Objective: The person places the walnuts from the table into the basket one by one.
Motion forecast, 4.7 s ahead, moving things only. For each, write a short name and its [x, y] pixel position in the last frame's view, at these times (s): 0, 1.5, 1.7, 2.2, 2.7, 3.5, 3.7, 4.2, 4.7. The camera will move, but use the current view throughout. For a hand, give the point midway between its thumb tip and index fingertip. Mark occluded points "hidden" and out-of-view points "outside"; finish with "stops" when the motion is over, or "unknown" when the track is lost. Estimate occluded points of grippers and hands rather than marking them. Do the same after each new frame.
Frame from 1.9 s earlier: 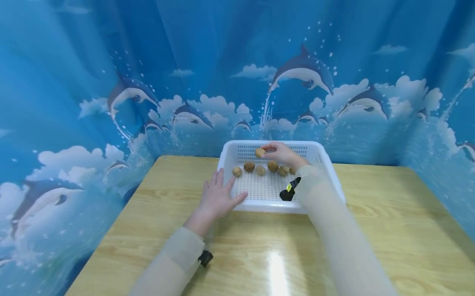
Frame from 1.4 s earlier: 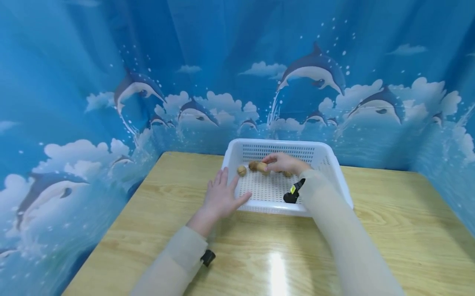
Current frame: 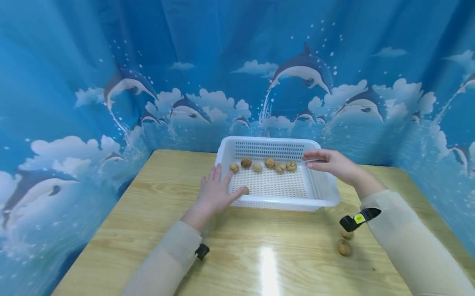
light brown walnut: [347, 234] [347, 234] [347, 234] [347, 232] [347, 231] [340, 227] [338, 227] [353, 220] [343, 203]
right hand: [304, 159] [358, 220] [352, 225] [347, 228] [345, 230] [339, 226] [335, 226] [349, 216] [340, 200]

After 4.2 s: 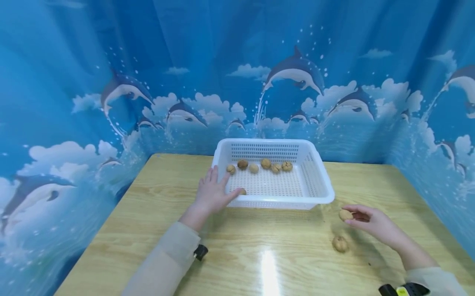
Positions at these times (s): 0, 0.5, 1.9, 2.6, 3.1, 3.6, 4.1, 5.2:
light brown walnut: [346, 215] [336, 199] [279, 157] [266, 146] [261, 144] [262, 164] [262, 171] [258, 176]
right hand: [343, 213] [333, 197] [277, 156] [263, 145] [258, 143] [259, 165] [264, 166] [317, 166]

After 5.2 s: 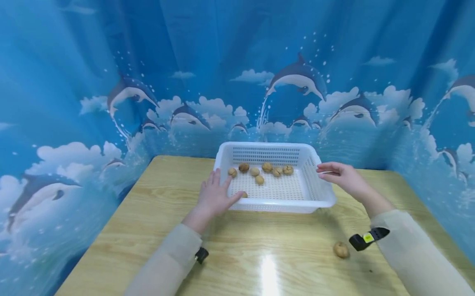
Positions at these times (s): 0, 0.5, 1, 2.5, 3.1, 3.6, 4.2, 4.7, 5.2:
light brown walnut: [341, 249] [341, 249] [341, 249] [339, 245] [343, 218] [332, 194] [309, 175] [296, 162] [283, 153]
right hand: [318, 170] [338, 200] [344, 239] [339, 243] [344, 217] [331, 193] [308, 173] [295, 161] [281, 152]

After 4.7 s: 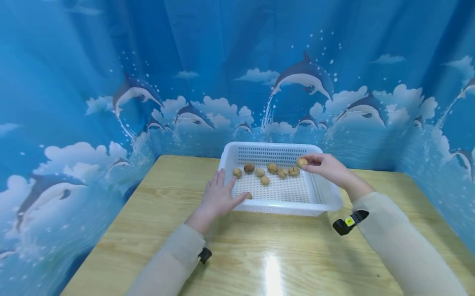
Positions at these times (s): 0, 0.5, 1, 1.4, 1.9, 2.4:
light brown walnut: [302, 163] [288, 153] [280, 154] [275, 164] [271, 172] [271, 174]
right hand: [301, 162] [286, 153] [279, 154] [275, 165] [272, 166] unknown

